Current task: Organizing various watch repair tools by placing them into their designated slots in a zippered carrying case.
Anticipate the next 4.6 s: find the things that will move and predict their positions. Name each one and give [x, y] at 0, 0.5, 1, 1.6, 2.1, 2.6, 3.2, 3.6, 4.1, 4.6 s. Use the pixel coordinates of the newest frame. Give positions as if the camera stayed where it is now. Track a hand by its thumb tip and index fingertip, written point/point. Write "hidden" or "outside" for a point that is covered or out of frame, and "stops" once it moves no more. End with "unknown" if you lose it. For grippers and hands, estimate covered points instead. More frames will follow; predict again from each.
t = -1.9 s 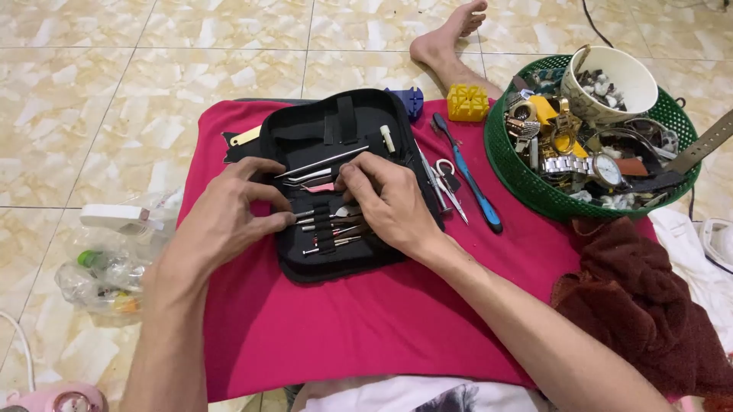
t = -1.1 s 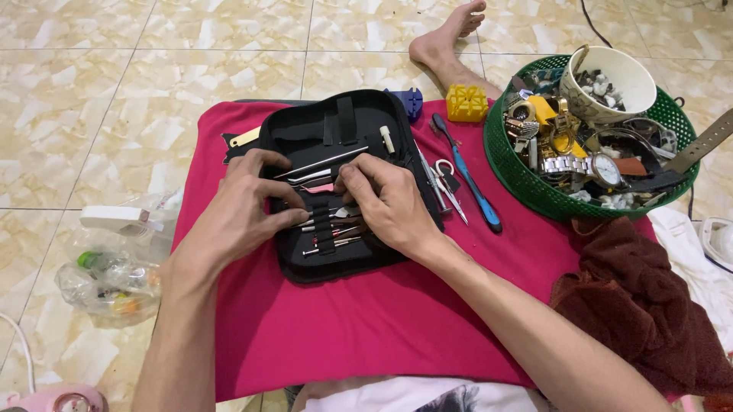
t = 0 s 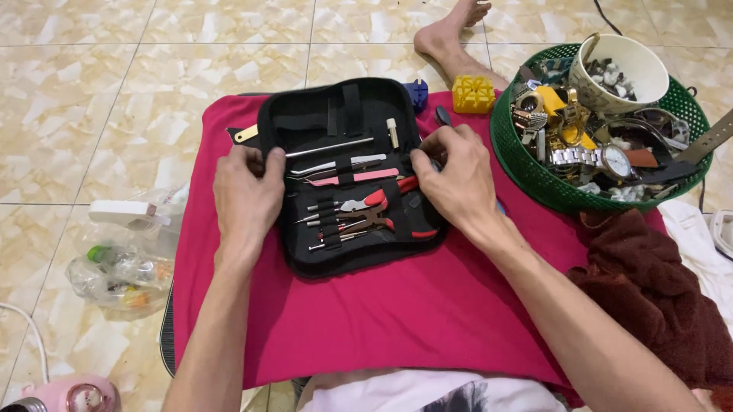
black zippered tool case: [349, 177] [308, 172] [302, 184] [321, 178] [320, 179] [321, 179] [317, 181] stops
small metal pin punch: hidden [391, 128] [387, 129] [375, 136] [307, 183] [287, 197] [271, 205] [268, 206] [272, 207] [274, 204]
left hand: [281, 153]/[267, 162] [214, 142]/[218, 151] [214, 152]/[216, 163] [236, 149]/[230, 158] [296, 190]/[297, 177] [267, 202]/[271, 192] [251, 211]/[258, 208] [248, 213]/[254, 211] [253, 213]/[258, 210] [259, 206]/[268, 199]
right hand: [416, 153]/[423, 152] [428, 160]/[432, 144] [401, 128]/[397, 126] [392, 137]/[378, 130] [322, 181]/[312, 175] [320, 187]/[310, 192] [360, 179]/[356, 184] [361, 181]/[354, 185] [362, 180]/[356, 185] [360, 180]/[350, 182]

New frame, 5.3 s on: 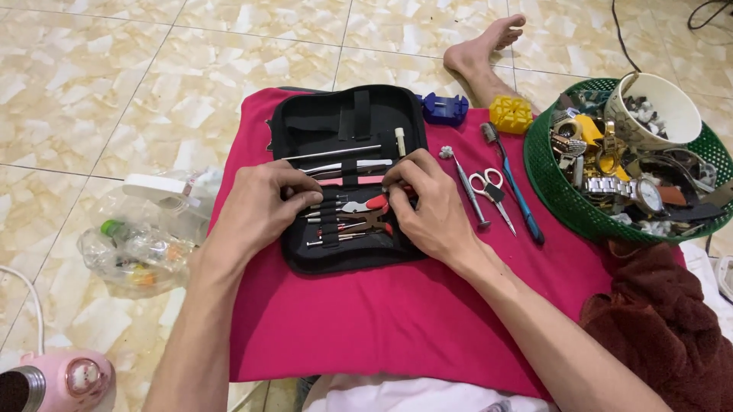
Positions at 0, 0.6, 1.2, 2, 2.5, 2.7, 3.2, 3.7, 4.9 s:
black zippered tool case: [352, 177] [357, 177] [354, 169] [295, 149] [342, 165] [354, 164] stops
thin silver precision screwdriver: hidden hidden hidden [408, 180] [440, 176] [404, 170] [323, 199] [315, 192] [293, 206]
left hand: [318, 197]/[321, 190] [301, 168]/[271, 165] [277, 118]/[282, 131] [212, 104]/[219, 123] [274, 108]/[277, 121] [282, 109]/[284, 122] [286, 133]/[278, 131] [314, 183]/[309, 174] [303, 122]/[285, 101]
right hand: [397, 184]/[388, 183] [397, 182]/[392, 180] [448, 158]/[448, 137] [428, 187]/[429, 170] [454, 175]/[449, 167] [426, 174]/[419, 161] [331, 200]/[324, 189] [331, 197]/[319, 189] [299, 206]/[300, 204]

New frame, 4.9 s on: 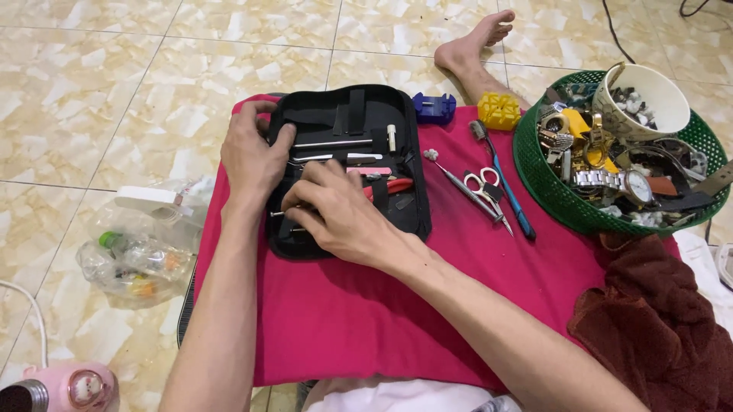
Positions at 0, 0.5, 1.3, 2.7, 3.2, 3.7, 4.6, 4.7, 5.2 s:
thin silver precision screwdriver: [282, 214] [262, 211] [272, 225] [267, 196] [275, 228] [291, 227] [310, 222] [312, 224] [322, 230]
right hand: [287, 213]/[289, 211] [261, 212]/[258, 209] [276, 224]/[279, 222] [275, 198]/[272, 201] [284, 225]/[288, 222] [298, 223]/[301, 221] [292, 223]/[293, 219] [300, 225]/[297, 224] [314, 223]/[306, 220]

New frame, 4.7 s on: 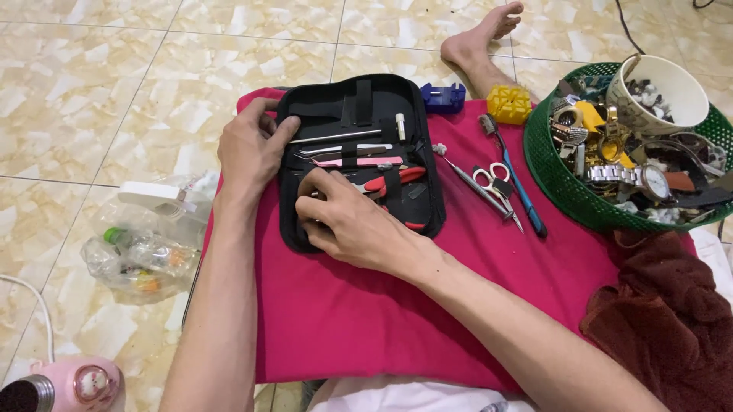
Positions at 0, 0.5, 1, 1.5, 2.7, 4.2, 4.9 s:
black zippered tool case: [360, 161] [359, 159] [347, 165] [347, 187] [354, 187] stops
blue watch link remover: [442, 97] [442, 97] [442, 97] [442, 97] [428, 127] [423, 134] [438, 128]
thin silver precision screwdriver: [320, 222] [335, 242] stops
left hand: [292, 122]/[282, 108] [293, 117]/[278, 108] [274, 108]/[266, 99] [296, 124]/[294, 107] [371, 141]/[365, 140] [354, 130]/[361, 125] [362, 125]/[355, 120]
right hand: [306, 221]/[303, 220] [320, 220]/[312, 216] [461, 177]/[466, 167] [456, 134]/[464, 111] [436, 153]/[441, 105] [435, 152]/[427, 133] [432, 149]/[440, 122]

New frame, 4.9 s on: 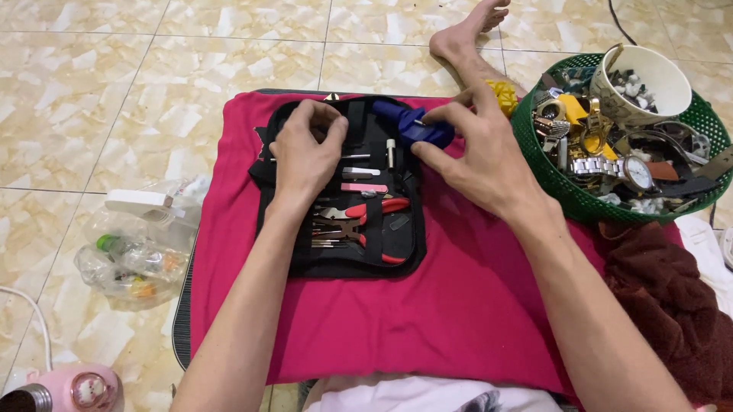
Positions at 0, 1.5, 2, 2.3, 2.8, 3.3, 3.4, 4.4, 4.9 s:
blue watch link remover: [420, 125] [368, 163] [395, 122] [386, 121] [390, 122] [386, 127] [387, 127] [379, 121] [374, 123]
left hand: [347, 124]/[340, 119] [345, 136]/[341, 113] [345, 135]/[340, 112] [354, 131]/[342, 105] [360, 114]/[347, 120] [352, 113]/[351, 115] [351, 113]/[350, 115] [344, 108]/[346, 109] [342, 105]/[346, 101]
right hand: [416, 146]/[423, 118] [404, 148]/[364, 133] [418, 139]/[414, 113] [398, 143]/[400, 119] [405, 143]/[408, 119] [415, 144]/[408, 122] [419, 141]/[410, 120] [396, 136]/[404, 124] [393, 125]/[395, 125]

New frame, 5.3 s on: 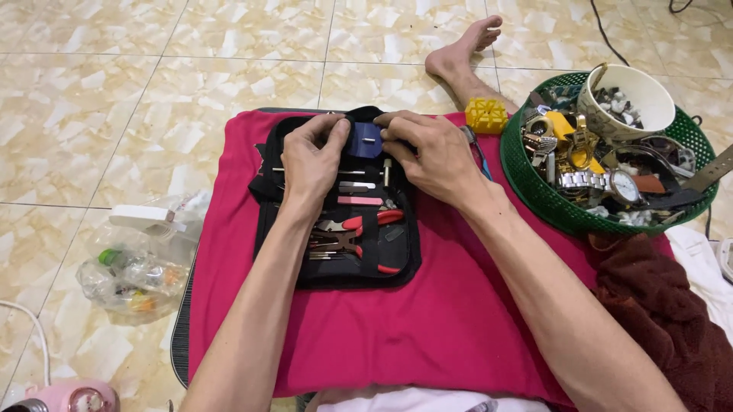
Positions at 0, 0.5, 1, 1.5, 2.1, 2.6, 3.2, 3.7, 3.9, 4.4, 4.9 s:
blue watch link remover: [366, 140] [363, 140] [363, 142] [356, 142] [351, 143] [351, 142] [351, 141] [343, 145] [345, 142] [340, 143] [334, 140]
left hand: [344, 123]/[347, 119] [351, 134]/[349, 128] [348, 141]/[343, 136] [361, 168]/[338, 120] [341, 162]/[332, 125] [335, 162]/[330, 127] [333, 163]/[331, 126] [326, 167]/[323, 129] [327, 164]/[320, 122] [330, 165]/[324, 122] [320, 164]/[315, 125]
right hand: [379, 140]/[387, 143] [375, 143]/[373, 133] [371, 158]/[375, 135] [368, 154]/[372, 134] [370, 160]/[368, 123] [387, 154]/[384, 121] [402, 146]/[393, 124] [387, 150]/[377, 129] [377, 146]/[374, 127] [358, 152]/[361, 136] [390, 141]/[393, 136]

